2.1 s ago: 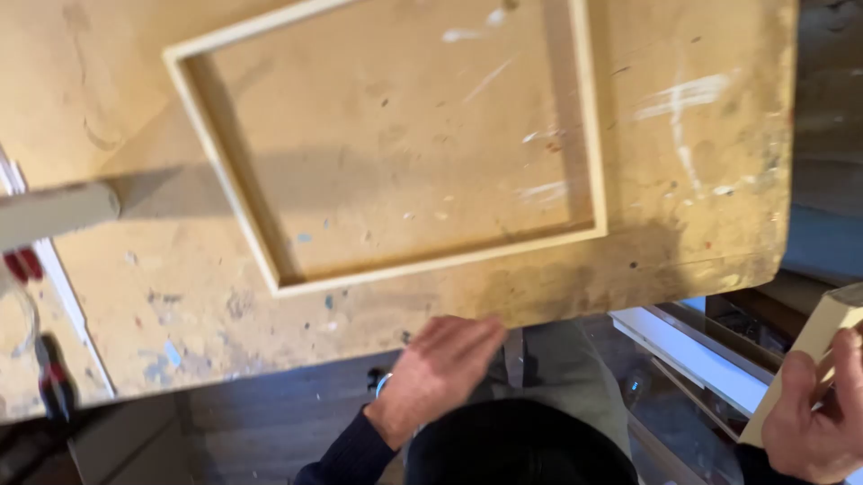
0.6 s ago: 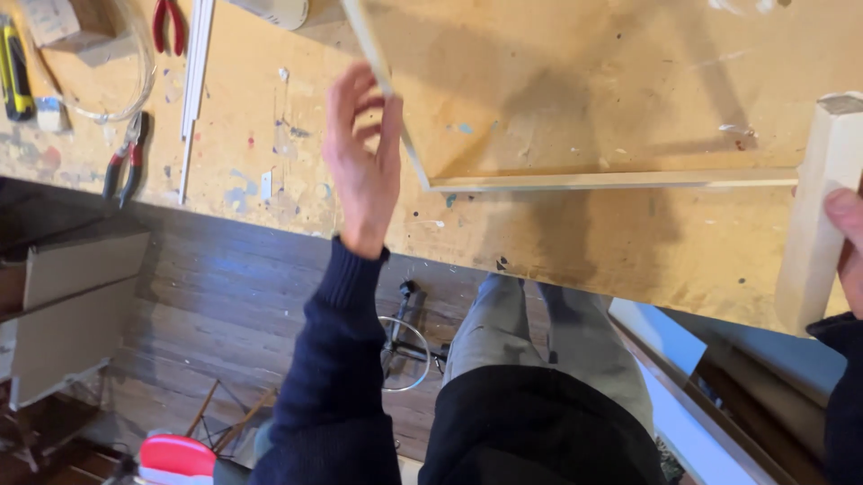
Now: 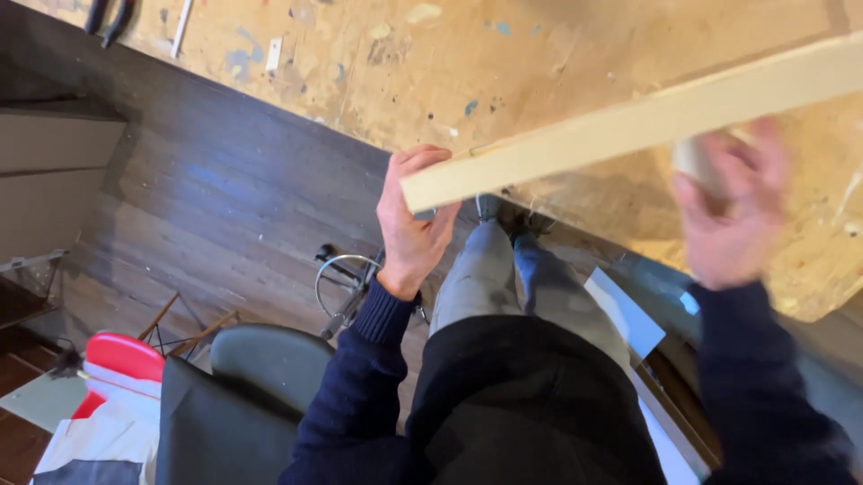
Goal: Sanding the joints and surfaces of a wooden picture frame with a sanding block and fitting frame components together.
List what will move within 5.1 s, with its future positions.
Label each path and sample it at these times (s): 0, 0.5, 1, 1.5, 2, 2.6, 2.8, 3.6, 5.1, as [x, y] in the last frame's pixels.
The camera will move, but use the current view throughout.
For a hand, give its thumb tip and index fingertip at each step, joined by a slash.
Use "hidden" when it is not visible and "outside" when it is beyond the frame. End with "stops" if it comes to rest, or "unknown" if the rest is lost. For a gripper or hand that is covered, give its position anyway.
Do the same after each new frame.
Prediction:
wooden picture frame: [634, 124] [621, 193] [612, 216] [612, 225] [615, 226] [624, 218] [625, 214] [639, 211] [633, 238]
sanding block: [701, 168] [548, 155] [540, 151] [520, 168] [516, 155] [511, 156] [566, 151] [548, 161] [571, 154]
left hand: [452, 183]/[435, 161] [468, 200]/[464, 169] [471, 190]/[467, 162] [471, 193]/[469, 164] [473, 199]/[470, 168] [466, 207]/[470, 167] [463, 205]/[468, 164] [469, 193]/[466, 161] [495, 167]/[502, 150]
right hand: [681, 178]/[705, 140] [538, 186]/[536, 153] [529, 191]/[529, 159] [529, 206]/[525, 175] [519, 207]/[516, 178] [519, 204]/[517, 174] [540, 198]/[539, 163] [565, 191]/[563, 161] [582, 182]/[584, 156]

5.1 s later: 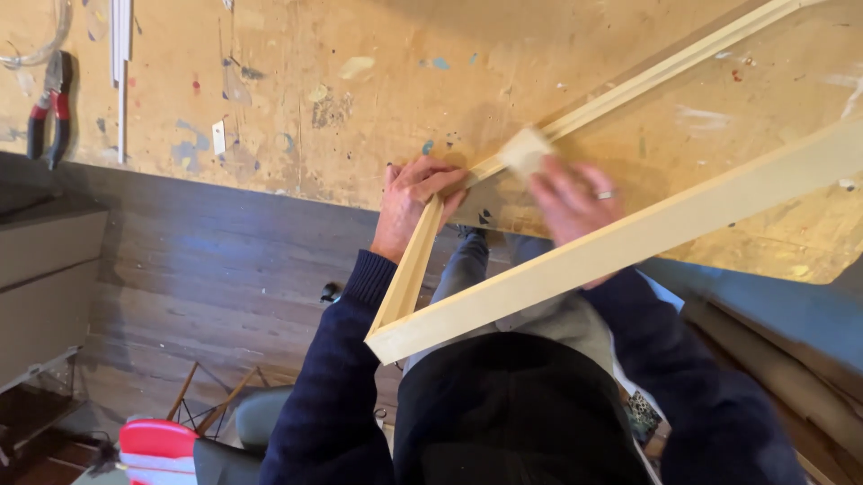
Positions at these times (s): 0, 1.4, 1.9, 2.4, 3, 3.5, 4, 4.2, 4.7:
wooden picture frame: [620, 242] [626, 227] [629, 210] [632, 192] [626, 193] [633, 224] [623, 219] [628, 226] [632, 230]
sanding block: [537, 166] [578, 132] [511, 166] [635, 98] [645, 94] [623, 94] [615, 94] [639, 76] [654, 83]
left hand: [461, 193]/[463, 175] [458, 195]/[460, 175] [455, 199]/[460, 176] [454, 199]/[462, 174] [443, 199]/[452, 173] [447, 219]/[424, 205] [565, 139]/[575, 115] [560, 140]/[573, 117] [555, 137]/[569, 114]
right hand: [555, 192]/[551, 166] [562, 203]/[552, 166] [548, 196]/[528, 167] [616, 159]/[611, 118] [654, 138]/[646, 101] [618, 144]/[617, 108] [623, 139]/[622, 107] [620, 130]/[623, 101] [647, 124]/[644, 96]

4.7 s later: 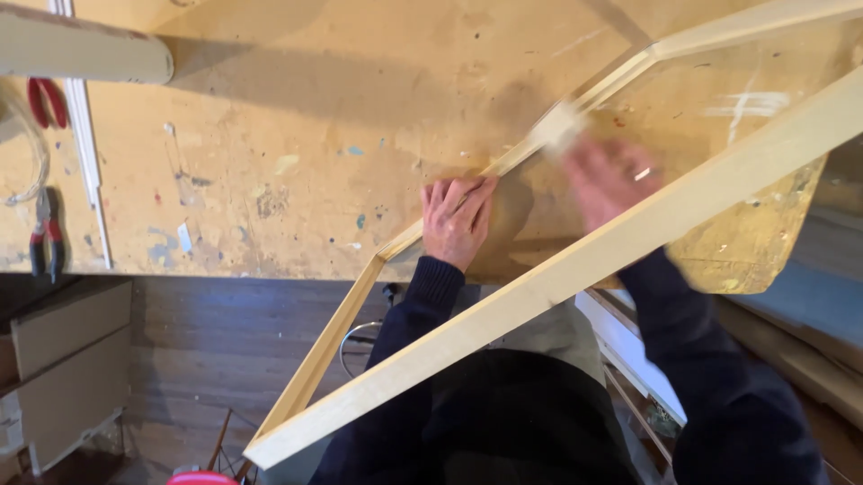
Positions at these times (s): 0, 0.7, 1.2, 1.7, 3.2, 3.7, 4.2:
wooden picture frame: [566, 275] [561, 267] [573, 254] [574, 260] [579, 266] [576, 266] [569, 267]
sanding block: [568, 137] [628, 85] [594, 116] [584, 113] [607, 106] [580, 110] [617, 70]
right hand: [569, 173]/[559, 151] [601, 150]/[592, 123] [617, 144]/[608, 120] [612, 149]/[604, 121] [615, 143]/[610, 117] [605, 145]/[600, 121] [604, 142]/[595, 117]

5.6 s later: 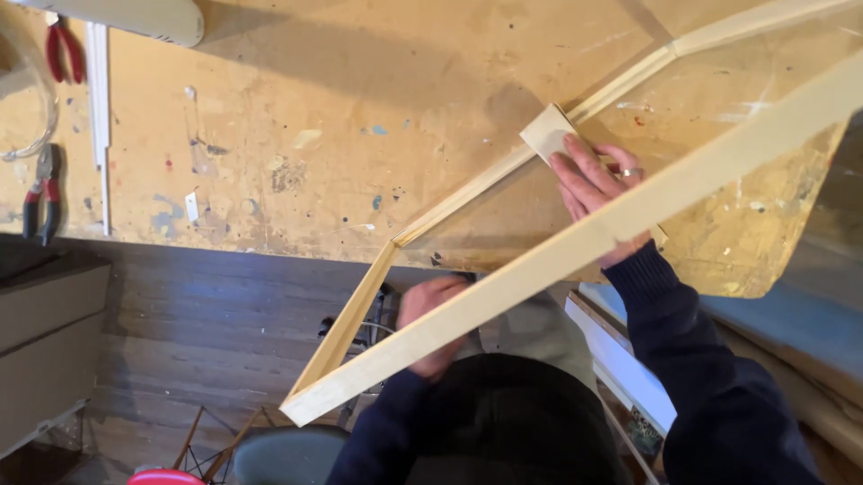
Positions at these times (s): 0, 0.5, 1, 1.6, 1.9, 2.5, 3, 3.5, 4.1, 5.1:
wooden picture frame: [566, 253] [529, 208] [515, 173] [516, 170] [514, 171] [512, 173] [517, 167] [515, 170] [517, 169] [534, 164]
sanding block: [558, 144] [565, 131] [633, 99] [615, 95] [641, 85] [631, 96] [605, 108] [639, 92] [590, 130] [512, 193]
left hand: [468, 305]/[459, 283] [365, 276]/[368, 254] [363, 265]/[360, 251] [363, 261]/[363, 253] [362, 261]/[366, 254] [358, 264]/[357, 254] [360, 262]/[361, 252] [357, 262]/[360, 254] [362, 259]/[360, 255] [379, 252]/[371, 238]
right hand: [566, 190]/[554, 159] [585, 184]/[575, 153] [620, 148]/[619, 120] [610, 145]/[607, 119] [628, 138]/[625, 112] [623, 141]/[621, 117] [621, 144]/[615, 123] [625, 142]/[617, 116] [594, 171]/[587, 145] [518, 234]/[508, 210]

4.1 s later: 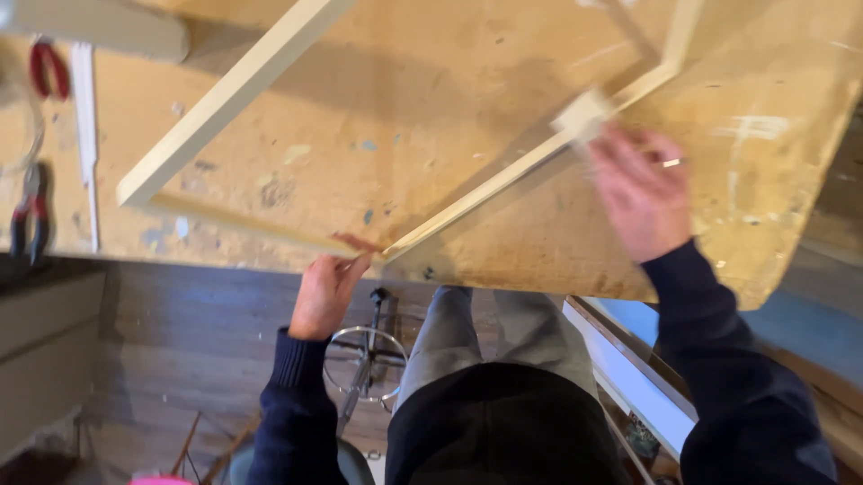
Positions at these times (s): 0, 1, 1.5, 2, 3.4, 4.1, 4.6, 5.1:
wooden picture frame: [519, 168] [537, 164] [499, 185] [480, 193] [477, 190] [521, 157] [528, 154] [531, 169]
sanding block: [593, 129] [515, 193] [448, 225] [454, 234] [437, 250] [429, 225] [490, 195] [613, 117]
left hand: [364, 260]/[362, 256] [381, 253]/[373, 239] [381, 251]/[370, 237] [381, 249]/[366, 233] [374, 251]/[362, 228] [374, 249]/[366, 234] [363, 255]/[359, 242] [359, 263]/[354, 246]
right hand: [597, 170]/[590, 144] [521, 234]/[511, 210] [471, 261]/[459, 239] [450, 275]/[439, 254] [452, 284]/[442, 261] [460, 260]/[443, 236] [520, 232]/[505, 205] [609, 179]/[599, 146]

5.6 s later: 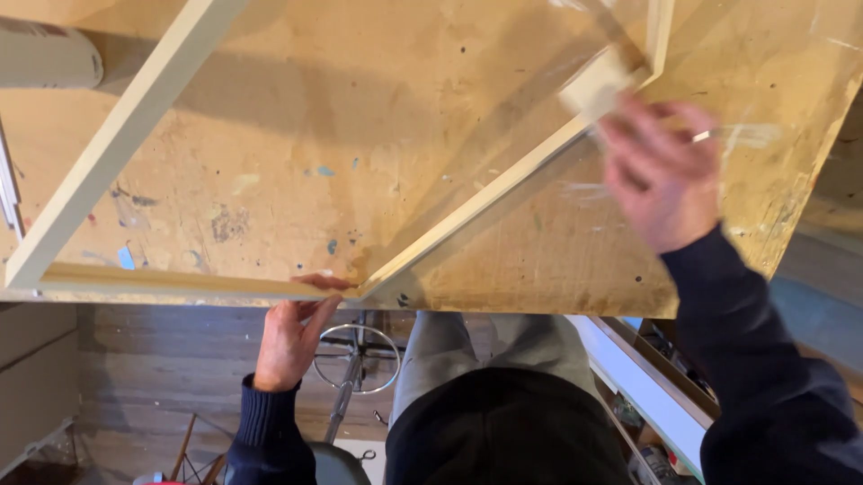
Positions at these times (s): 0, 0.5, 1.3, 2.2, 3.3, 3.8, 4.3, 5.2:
wooden picture frame: [512, 176] [486, 193] [633, 276] hidden [604, 296] [604, 333] [618, 325] [603, 300]
sanding block: [610, 97] [566, 138] hidden [596, 253] [454, 217] [451, 220] [472, 218] [459, 208]
left hand: [335, 300]/[329, 284] [327, 304]/[322, 290] outside/[495, 475] unknown
right hand: [616, 151]/[613, 118] [584, 187]/[569, 162] unknown

